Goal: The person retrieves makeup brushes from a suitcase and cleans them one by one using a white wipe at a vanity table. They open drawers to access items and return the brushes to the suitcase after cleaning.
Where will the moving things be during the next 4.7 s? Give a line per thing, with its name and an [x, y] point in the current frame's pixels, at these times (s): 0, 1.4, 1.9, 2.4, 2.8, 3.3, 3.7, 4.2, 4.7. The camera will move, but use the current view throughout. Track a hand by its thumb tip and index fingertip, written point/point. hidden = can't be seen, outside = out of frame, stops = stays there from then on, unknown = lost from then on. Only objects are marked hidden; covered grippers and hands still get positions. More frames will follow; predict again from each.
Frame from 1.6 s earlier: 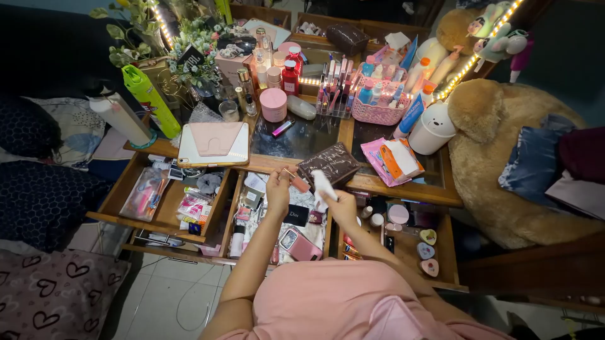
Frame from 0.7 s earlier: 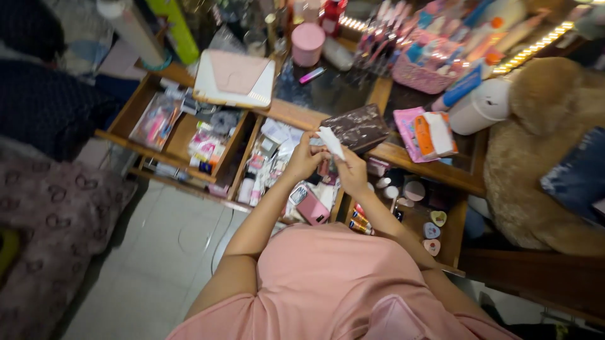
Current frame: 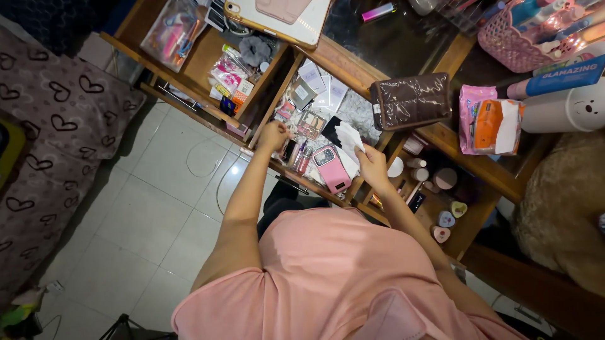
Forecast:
white wipe: [350, 139] [353, 134] [355, 135] [396, 135] [426, 145] [450, 116] [456, 86] [463, 98] [463, 98]
brown makeup pouch: [411, 101] [411, 101] [411, 101] [411, 101] [426, 54] [423, 62] [419, 58] [458, 59] [423, 74]
left hand: [291, 135]/[283, 128] [306, 152]/[305, 144] [308, 150]/[306, 143] [360, 101]/[357, 90] [408, 69]/[422, 49] [392, 58]/[391, 37] [386, 61]/[383, 44] [417, 66]/[420, 57] [402, 74]/[427, 75]
right hand: [356, 149]/[353, 145] [360, 144]/[357, 141] [362, 145]/[359, 144] [398, 143]/[396, 140] [426, 152]/[423, 148] [452, 117]/[449, 115] [445, 91]/[464, 86] [426, 102]/[446, 88] [406, 143]/[433, 136]

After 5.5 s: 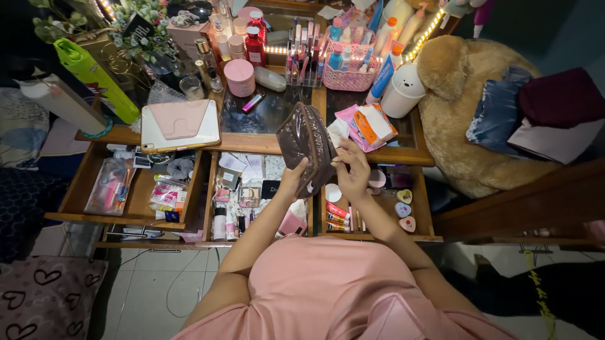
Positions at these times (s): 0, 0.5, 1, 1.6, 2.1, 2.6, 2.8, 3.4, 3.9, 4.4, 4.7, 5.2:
brown makeup pouch: [306, 148] [324, 191] [324, 175] [318, 164] [314, 185] [287, 185] [281, 198] [289, 172] [288, 161] [289, 164] [287, 161] [287, 157]
wooden drawer with makeup palettes: [260, 198] [260, 198] [260, 198] [260, 198] [260, 198] [260, 198] [260, 198] [260, 198] [260, 198] [260, 198] [260, 198] [276, 188]
left hand: [304, 159]/[310, 156] [334, 185]/[318, 167] [323, 183]/[317, 175] [300, 176]/[285, 151] [306, 178]/[305, 172] [282, 166]/[281, 162] [278, 174]/[269, 172] [275, 180]/[271, 178] [279, 175]/[273, 167] [282, 178]/[277, 171] [280, 180]/[277, 171] [257, 234]/[257, 224]
right hand: [333, 162]/[336, 160] [334, 163]/[336, 162] [330, 165]/[334, 168] [346, 153]/[347, 156] [330, 166]/[333, 170] [309, 185]/[312, 166] [302, 189]/[301, 185] [317, 176]/[316, 183] [303, 179]/[309, 166] [311, 183]/[310, 167] [309, 189]/[311, 171] [308, 241]/[308, 226]

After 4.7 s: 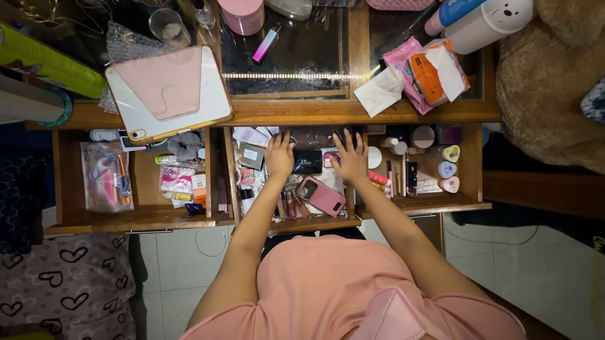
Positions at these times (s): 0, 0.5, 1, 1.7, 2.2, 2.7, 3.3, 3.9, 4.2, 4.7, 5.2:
wooden drawer with makeup palettes: [292, 179] [294, 169] [290, 167] [275, 174] [259, 146] [260, 115] [263, 93] [281, 116] stops
left hand: [292, 144]/[288, 131] [270, 220]/[268, 207] [246, 220]/[250, 213] [231, 233]/[235, 223] [207, 194]/[212, 185] [209, 134]/[210, 119] [204, 91]/[203, 56] [222, 140]/[193, 110] [227, 222]/[186, 225] outside outside
right hand: [331, 158]/[335, 135] [331, 228]/[331, 211] [339, 221]/[333, 214] [319, 231]/[316, 219] [308, 204]/[303, 197] [309, 143]/[308, 130] [317, 90]/[317, 74] [271, 130]/[279, 114] [264, 172]/[264, 155] [230, 287]/[212, 283] outside

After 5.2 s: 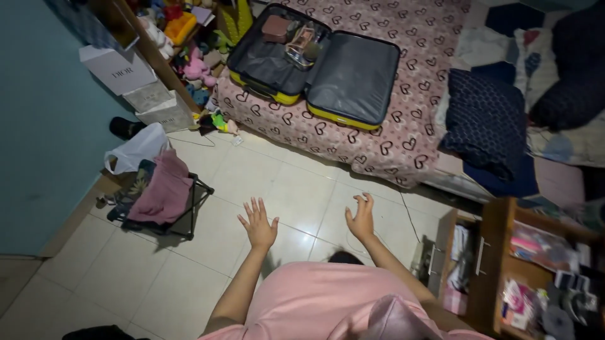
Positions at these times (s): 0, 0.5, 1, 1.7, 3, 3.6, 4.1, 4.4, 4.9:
wooden drawer with hair accessories: [539, 274] [539, 274] [539, 274] [539, 274] [539, 274] [539, 274] [539, 274] [539, 274] [556, 252]
hairbrush with multicolored bristles: [308, 54] [308, 54] [308, 54] [305, 52] [328, 87] [369, 222] [421, 281] [469, 315] [492, 339]
left hand: [277, 219]/[259, 199] [269, 132]/[257, 110] [259, 70]/[249, 53] [296, 21]/[295, 16] [316, 24]/[325, 21] [372, 79]/[410, 57] [466, 148]/[499, 132] [515, 179]/[536, 150] [543, 184]/[561, 165]
right hand: [347, 209]/[355, 197] [321, 129]/[330, 115] [304, 58]/[311, 44] [297, 40]/[312, 35] [327, 56]/[344, 49] [342, 159]/[330, 162] [414, 212]/[396, 208] [493, 243]/[491, 245] [546, 286]/[539, 276]

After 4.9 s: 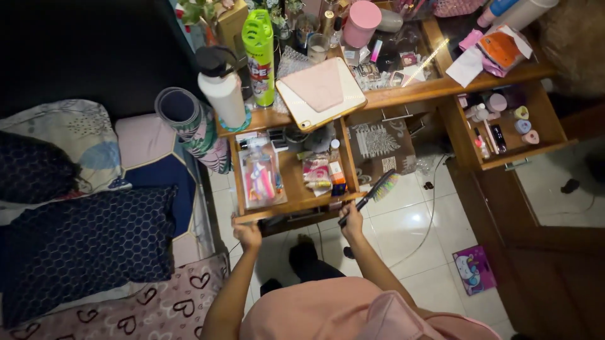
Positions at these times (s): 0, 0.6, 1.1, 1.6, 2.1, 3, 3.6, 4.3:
wooden drawer with hair accessories: [291, 172] [291, 170] [294, 148] [290, 140] [299, 112] stops
wooden drawer with pink box: [298, 221] [298, 221] [298, 221] [298, 221] [298, 221] [317, 179] [312, 159] [305, 142]
hairbrush with multicolored bristles: [379, 189] [377, 171] [375, 142] [367, 123] [376, 165] [385, 191] [379, 160] [371, 116]
left hand: [255, 217]/[230, 212] [250, 207]/[233, 201] [251, 175]/[232, 173] [250, 149]/[228, 148] [264, 178]/[242, 179] [280, 216]/[280, 223] [271, 190]/[270, 184] [272, 152]/[267, 142]
right hand: [352, 196]/[348, 202] [341, 191]/[344, 179] [340, 162]/[342, 150] [342, 135]/[336, 139] [354, 178]/[350, 176] [365, 201]/[367, 196] [360, 173]/[363, 164] [349, 124]/[347, 125]

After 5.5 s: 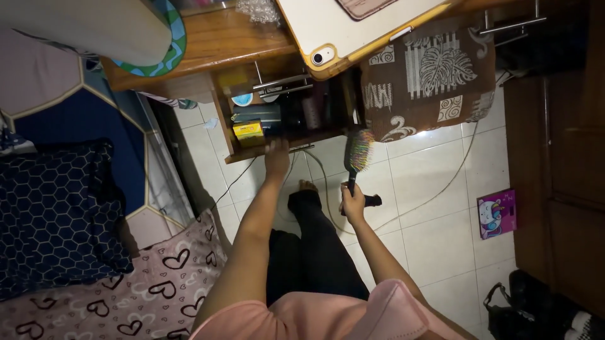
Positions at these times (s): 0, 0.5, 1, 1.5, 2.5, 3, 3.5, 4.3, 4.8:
wooden drawer with yellow box: [288, 118] [297, 114] [298, 113] [298, 117] [295, 97] [291, 80] hidden hidden hidden
hairbrush with multicolored bristles: [357, 153] [333, 102] hidden hidden hidden hidden hidden hidden hidden
left hand: [284, 149]/[284, 140] [291, 151]/[290, 140] [303, 153]/[298, 136] [304, 164]/[297, 137] [260, 128]/[245, 113] [253, 103]/[247, 92] [222, 293]/[217, 291] outside outside
right hand: [343, 186]/[342, 185] [332, 133]/[336, 133] [329, 106]/[339, 101] [341, 136]/[359, 131] [327, 115]/[322, 102] [307, 98]/[301, 81] [304, 229]/[301, 217] outside outside

